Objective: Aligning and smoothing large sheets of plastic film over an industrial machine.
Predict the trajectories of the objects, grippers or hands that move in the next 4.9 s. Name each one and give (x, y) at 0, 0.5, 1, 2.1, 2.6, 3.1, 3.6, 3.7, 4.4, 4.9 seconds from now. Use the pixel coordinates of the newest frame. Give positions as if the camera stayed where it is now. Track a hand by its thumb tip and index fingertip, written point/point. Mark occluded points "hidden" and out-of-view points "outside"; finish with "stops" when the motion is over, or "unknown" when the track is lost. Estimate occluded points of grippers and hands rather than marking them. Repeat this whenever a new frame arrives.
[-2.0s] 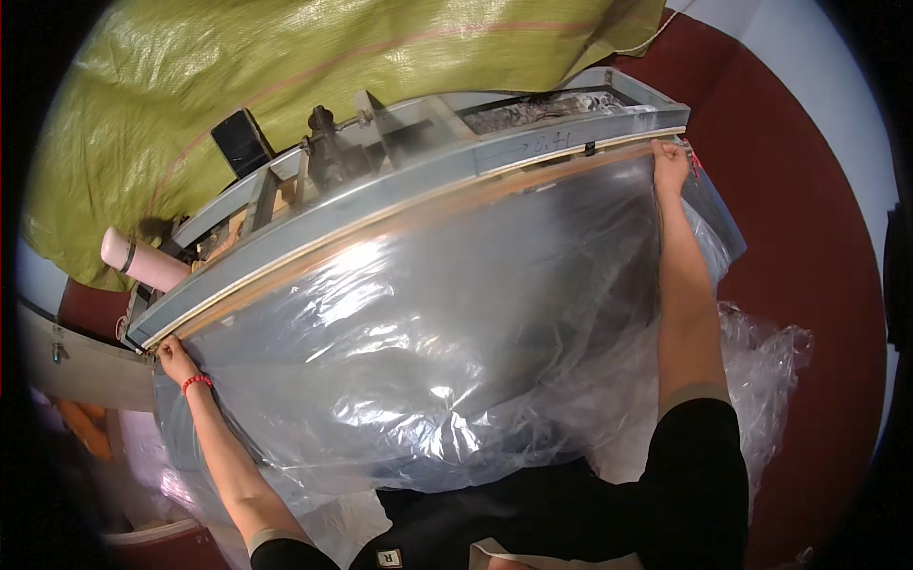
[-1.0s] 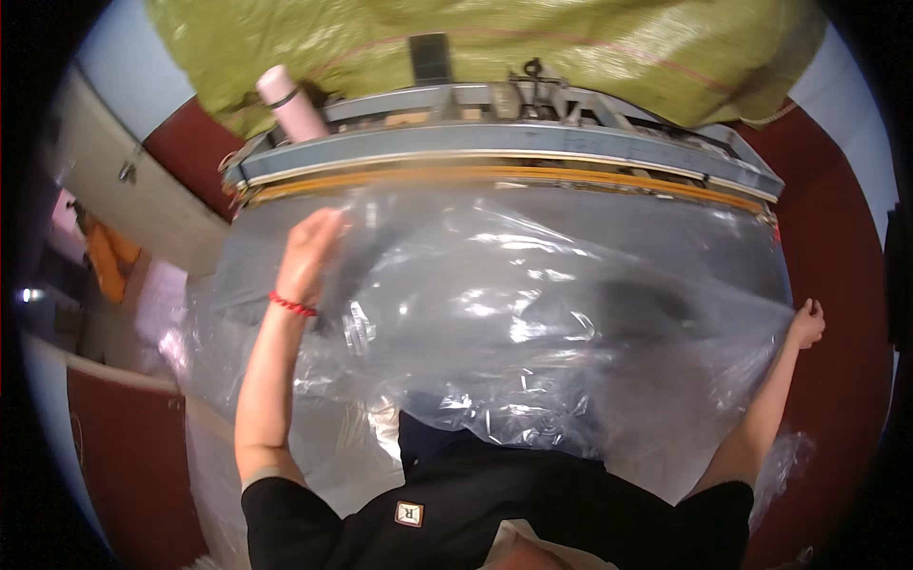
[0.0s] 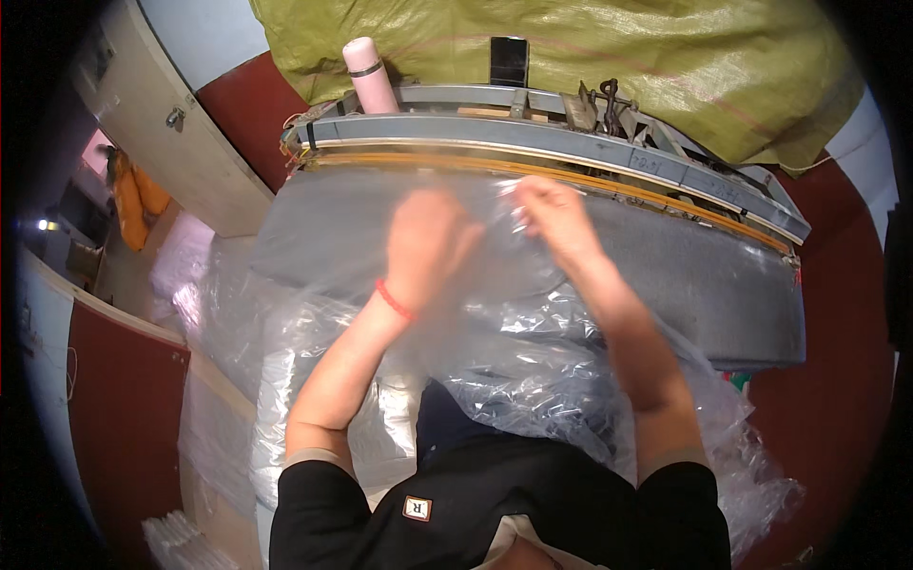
large clear plastic film sheet: (506, 335) (541, 329) (566, 336) (546, 397) (489, 345) (486, 294) (532, 335) (532, 335) (562, 315) (583, 288)
left hand: (474, 231)/(462, 215) (542, 422)/(537, 403) (687, 415)/(693, 417) (404, 475)/(434, 459) (241, 297)/(250, 288) (352, 203)/(364, 175) (427, 272)/(425, 226) unknown
right hand: (518, 191)/(509, 195) (772, 263)/(765, 265) (772, 275)/(768, 281) (775, 278)/(773, 280) (783, 294)/(781, 300) (782, 302)/(782, 310) (797, 330)/(798, 337) (797, 329)/(798, 336) (821, 347)/(816, 343) (774, 248)/(770, 252)

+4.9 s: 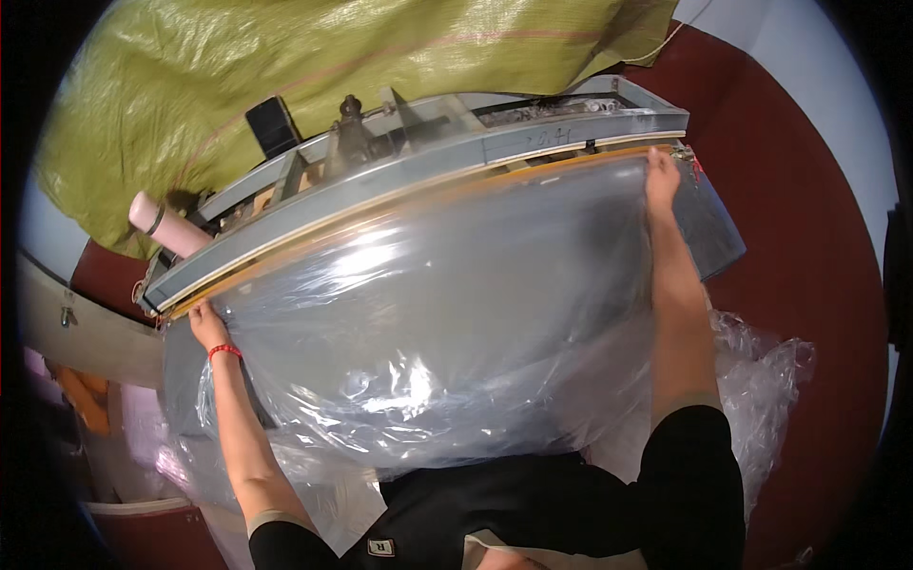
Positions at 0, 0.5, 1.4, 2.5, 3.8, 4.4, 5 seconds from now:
large clear plastic film sheet: (442, 321) (443, 309) (358, 385) (385, 388) (423, 365) (430, 327) (423, 337)
left hand: (202, 297)/(207, 303) (202, 295)/(204, 299) (191, 398)/(184, 388) (175, 377)/(170, 379) (261, 300)/(250, 291) (207, 290)/(211, 294) (193, 306)/(191, 304)
right hand: (653, 152)/(651, 158) (659, 150)/(664, 155) (456, 238)/(464, 237) (673, 215)/(678, 218) (719, 241)/(718, 241) (629, 151)/(633, 155) (638, 154)/(639, 157)

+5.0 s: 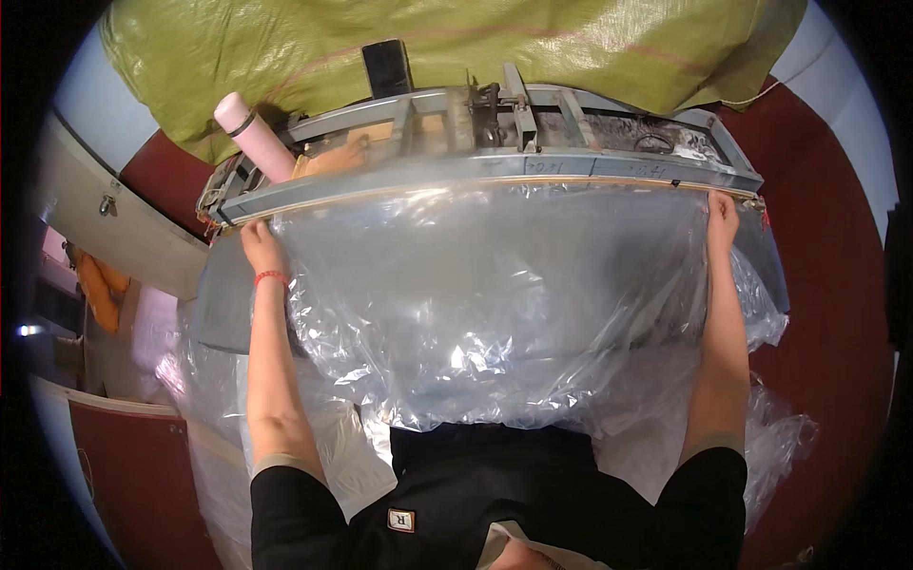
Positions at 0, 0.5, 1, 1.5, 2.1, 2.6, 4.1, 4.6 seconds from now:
large clear plastic film sheet: (492, 306) (480, 350) (469, 398) (455, 332) (463, 327) (466, 340) (577, 334) (580, 366)
left hand: (255, 223)/(253, 221) (318, 265)/(328, 266) (396, 324)/(407, 307) (192, 317)/(188, 315) (204, 323)/(191, 322) (227, 332)/(220, 335) (666, 387)/(681, 356) (383, 421)/(386, 407)
right hand: (716, 194)/(715, 196) (746, 333)/(748, 339) (391, 299)/(385, 284) (781, 222)/(768, 213) (771, 266)/(772, 274) (774, 264)/(776, 271) (766, 260)/(765, 267) (767, 261)/(767, 266)

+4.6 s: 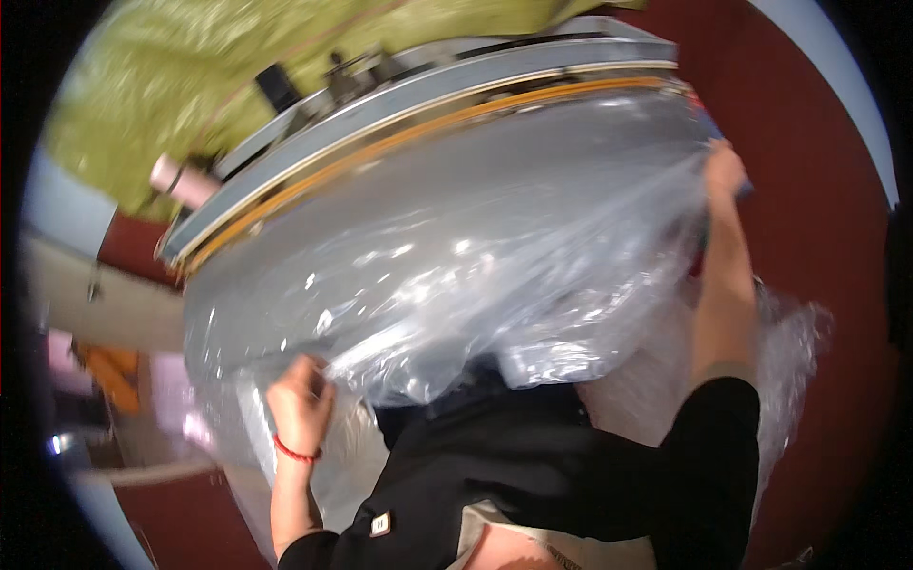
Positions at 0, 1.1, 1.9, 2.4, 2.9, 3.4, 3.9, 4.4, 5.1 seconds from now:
large clear plastic film sheet: (506, 292) (457, 301) (434, 292) (442, 292) (453, 283) (432, 240) (421, 241) (386, 266) (477, 265)
left hand: (324, 384)/(321, 369) (285, 366)/(275, 345) (267, 307)/(262, 300) (274, 286)/(267, 284) (256, 277)/(257, 278) (215, 248)/(220, 254) (214, 245)/(216, 248) (182, 298)/(176, 300) (264, 291)/(249, 274)
right hand: (716, 142)/(720, 149) (720, 141)/(728, 148) (721, 141)/(727, 147) (744, 146)/(741, 145) (763, 135)/(754, 135) (642, 81)/(642, 90) (671, 87)/(674, 88) (380, 147)/(384, 127) (670, 145)/(678, 149)

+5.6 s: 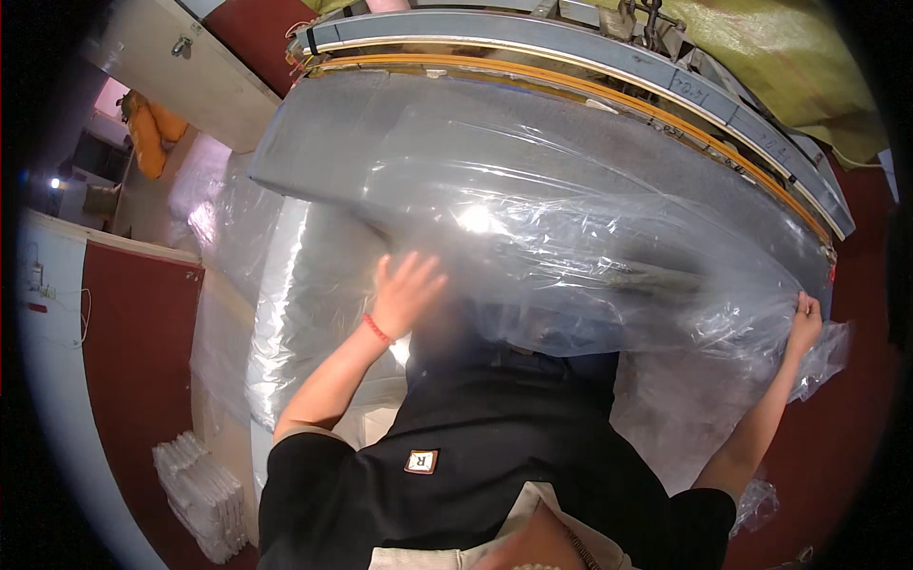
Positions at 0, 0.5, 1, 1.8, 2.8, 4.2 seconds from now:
large clear plastic film sheet: (585, 271) (595, 244) (604, 240) (627, 203) (726, 279) (689, 448)
left hand: (429, 291)/(443, 279) (421, 110)/(413, 116) (432, 106)/(419, 90) (399, 59)/(394, 65) (471, 275)/(478, 266) (364, 219)/(362, 203)
right hand: (803, 293)/(804, 302) (803, 292)/(803, 300) (806, 295)/(804, 304) (799, 215)/(798, 222) unknown

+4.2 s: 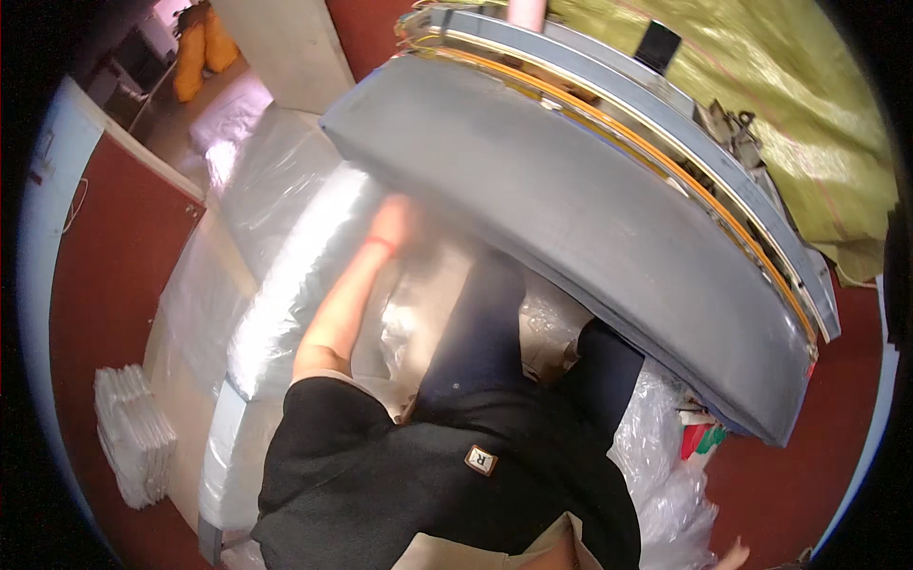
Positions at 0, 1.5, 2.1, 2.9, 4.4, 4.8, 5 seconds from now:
large clear plastic film sheet: (321, 271) (400, 287) (549, 369) (577, 284) (577, 265) (565, 246) (502, 239)
left hand: (407, 215)/(409, 199) (620, 313)/(620, 307) (394, 235)/(405, 238) (430, 89)/(416, 66) (362, 93)/(353, 78) (345, 97)/(335, 82) (311, 166)/(303, 149)

